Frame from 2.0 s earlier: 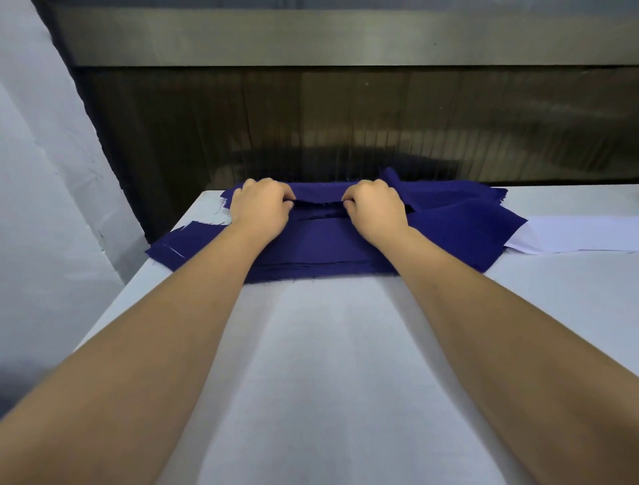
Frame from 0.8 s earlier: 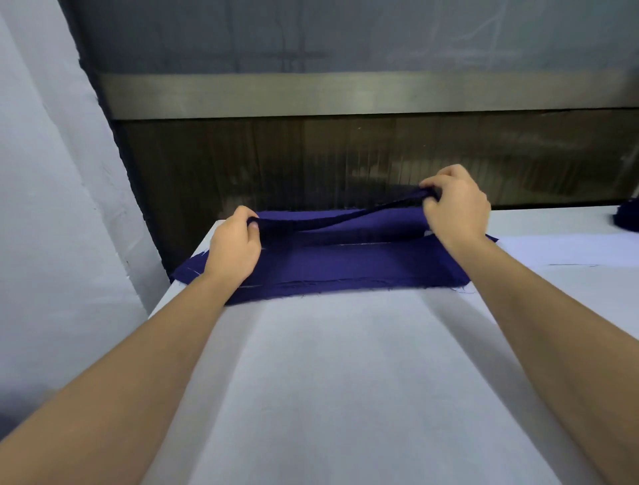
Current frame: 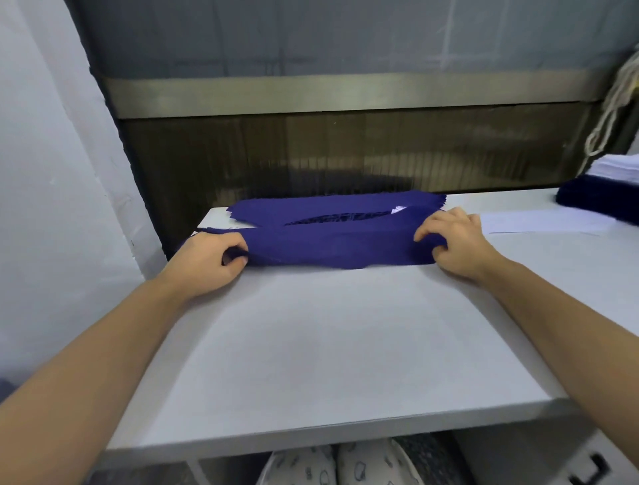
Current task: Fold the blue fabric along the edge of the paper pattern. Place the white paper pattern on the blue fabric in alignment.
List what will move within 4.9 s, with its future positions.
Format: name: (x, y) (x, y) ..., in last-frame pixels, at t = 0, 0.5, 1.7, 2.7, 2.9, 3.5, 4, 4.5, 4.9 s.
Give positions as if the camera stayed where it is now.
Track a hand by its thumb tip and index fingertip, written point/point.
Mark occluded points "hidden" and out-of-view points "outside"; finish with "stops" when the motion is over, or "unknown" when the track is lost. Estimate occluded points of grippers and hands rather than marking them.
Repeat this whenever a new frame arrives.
blue fabric piece: (329, 248) (332, 248) (348, 271) stops
left hand: (242, 258)/(246, 252) (235, 250)/(237, 246) (254, 266)/(241, 286) (273, 272)/(266, 263) (291, 257)/(270, 263) (344, 238)/(330, 246) (363, 237)/(356, 242) (371, 235)/(363, 239) (394, 230)/(391, 233)
right hand: (443, 247)/(417, 241) (439, 241)/(445, 227) (486, 250)/(483, 252) (470, 235)/(477, 234) (454, 233)/(458, 229) (443, 220)/(441, 206) (449, 219)/(446, 212) (452, 202)/(456, 202) (474, 197)/(473, 198)

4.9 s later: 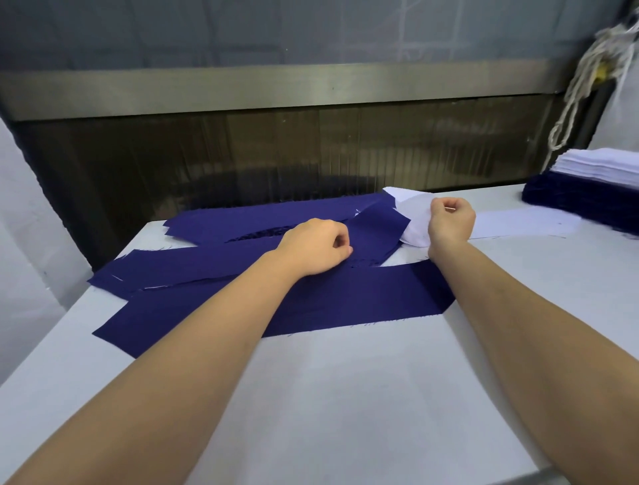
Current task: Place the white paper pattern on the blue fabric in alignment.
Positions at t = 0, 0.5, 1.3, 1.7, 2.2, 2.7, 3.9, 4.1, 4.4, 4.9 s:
white paper pattern: (484, 223) (482, 222) (476, 221) (388, 216) (297, 249) (284, 287) (291, 301) (291, 306) (293, 307) (298, 307)
left hand: (350, 244)/(347, 247) (391, 203)/(381, 185) (348, 188)/(356, 187) (296, 220)/(298, 195) (199, 239)/(205, 237) (184, 287)/(184, 276) (165, 301)/(168, 300) (166, 305)/(169, 304) (167, 311)/(172, 309) (168, 316)/(172, 314)
right hand: (438, 201)/(436, 202) (422, 203)/(411, 203) (421, 198)/(420, 197) (418, 223)/(424, 213) (424, 232)/(424, 205) (408, 248)/(402, 243) (435, 270)/(424, 260) (440, 270)/(426, 256) (443, 271)/(429, 261) (447, 279)/(430, 266)

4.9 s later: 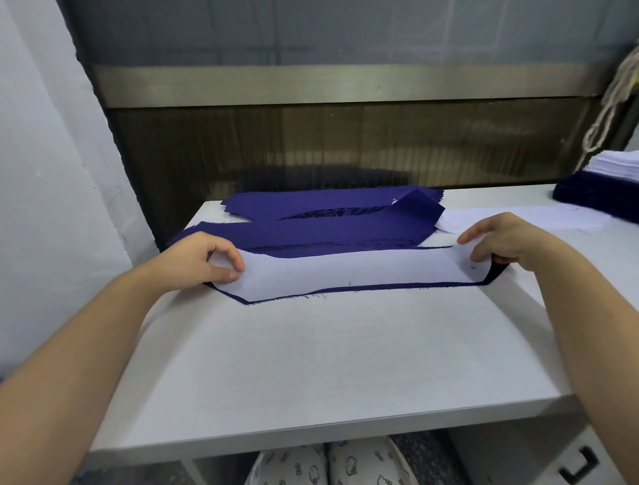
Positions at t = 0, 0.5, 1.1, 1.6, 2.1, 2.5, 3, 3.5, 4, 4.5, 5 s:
white paper pattern: (534, 216) (534, 216) (534, 216) (519, 215) (520, 213) (506, 211) (468, 212) (395, 211) (349, 217) (342, 239) (345, 253)
left hand: (237, 274)/(243, 271) (237, 278)/(244, 270) (250, 258)/(250, 261) (316, 229)/(316, 230) (333, 230)/(335, 231) (349, 195)/(354, 196) (361, 199)/(358, 199) (304, 219)/(313, 200) (266, 209)/(261, 205) (242, 237)/(246, 227) (239, 249)/(246, 241)
right hand: (478, 261)/(463, 248) (478, 252)/(461, 241) (458, 232)/(461, 218) (441, 216)/(441, 224) (448, 200)/(446, 205) (429, 180)/(424, 182) (388, 178)/(385, 178) (407, 192)/(393, 203) (414, 212)/(410, 204) (443, 217)/(433, 206) (452, 223)/(435, 220)

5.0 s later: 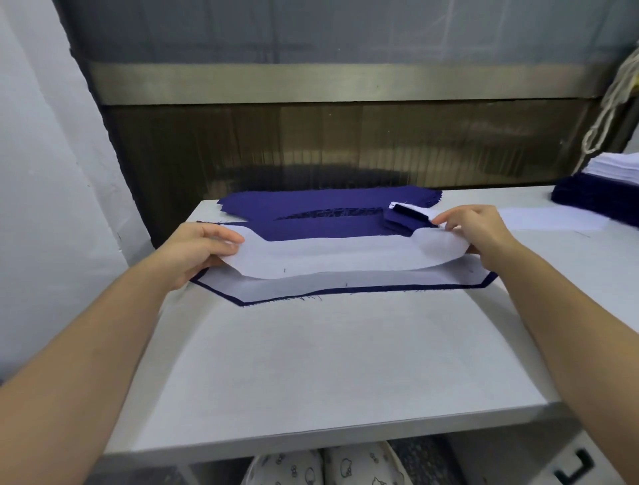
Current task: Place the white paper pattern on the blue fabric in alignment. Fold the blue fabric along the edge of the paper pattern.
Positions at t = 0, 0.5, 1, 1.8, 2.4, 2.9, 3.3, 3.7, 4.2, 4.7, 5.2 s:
white paper pattern: (341, 255) (343, 247) (347, 269) (349, 270) (348, 268) (349, 269) (348, 269) (349, 269) (340, 272) stops
left hand: (235, 250)/(242, 241) (233, 245)/(238, 242) (237, 261)/(242, 262) (238, 269)/(245, 266) (236, 274)/(240, 270) (234, 276)/(239, 271) (232, 276)/(236, 277) (232, 272)/(234, 262) (247, 230)/(240, 242) (287, 211)/(282, 198) (293, 203)/(294, 200)
right hand: (450, 225)/(433, 222) (455, 238)/(445, 231) (449, 256)/(446, 247) (462, 260)/(446, 249) (465, 251)/(450, 244) (467, 255)/(452, 248) (468, 255)/(453, 249) (476, 241)/(467, 242) (419, 209)/(407, 205) (357, 206)/(356, 197) (353, 198)/(350, 198)

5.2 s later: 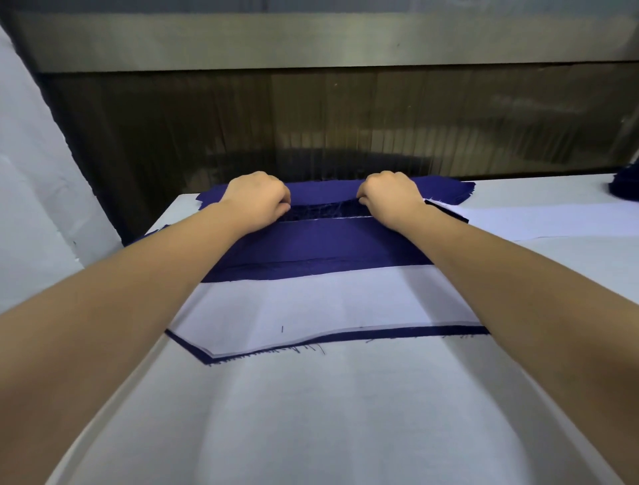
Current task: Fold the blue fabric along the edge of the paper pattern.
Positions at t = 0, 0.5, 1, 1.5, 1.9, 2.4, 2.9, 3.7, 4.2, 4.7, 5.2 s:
blue fabric piece: (327, 192) (329, 188) (329, 183) (331, 206) (338, 258) (337, 272) (348, 284) (359, 305) (360, 304) (361, 297) (360, 298)
left hand: (288, 200)/(290, 196) (287, 199)/(274, 196) (249, 193)/(247, 188) (238, 216)/(235, 208) (229, 259)/(227, 258) (182, 223)/(195, 221) (186, 263)/(205, 257) (185, 290)/(206, 286) (195, 298)/(213, 294) (204, 298)/(213, 277) (205, 294)/(217, 268)
right hand: (365, 193)/(360, 192) (366, 182)/(363, 178) (396, 164)/(389, 161) (431, 194)/(417, 192) (457, 230)/(446, 226) (488, 233)/(479, 222) (509, 248)/(488, 230) (542, 269)/(511, 258) (553, 261)/(513, 260) (527, 263)/(521, 250) (518, 274)/(528, 275)

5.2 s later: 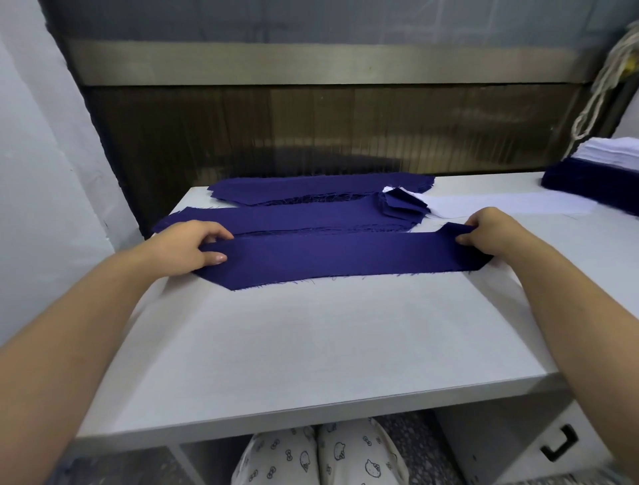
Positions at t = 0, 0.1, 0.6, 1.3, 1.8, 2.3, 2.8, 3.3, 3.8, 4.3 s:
blue fabric piece: (341, 255) (342, 254) (328, 218) (305, 216) stops
left hand: (223, 254)/(232, 236) (222, 252)/(231, 242) (198, 208)/(209, 202) (193, 200)/(194, 204) (191, 201)/(195, 202) (193, 203)/(191, 197) (190, 208)/(191, 199) (228, 202)/(229, 187) (279, 199)/(272, 185) (274, 186)/(271, 180)
right hand: (459, 239)/(466, 239) (461, 230)/(465, 232) (451, 194)/(443, 195) (388, 182)/(385, 180) (396, 183)/(389, 186) (411, 197)/(418, 177) (417, 193)/(418, 175) (367, 190)/(363, 178) (349, 186)/(343, 184) (342, 181)/(341, 178)

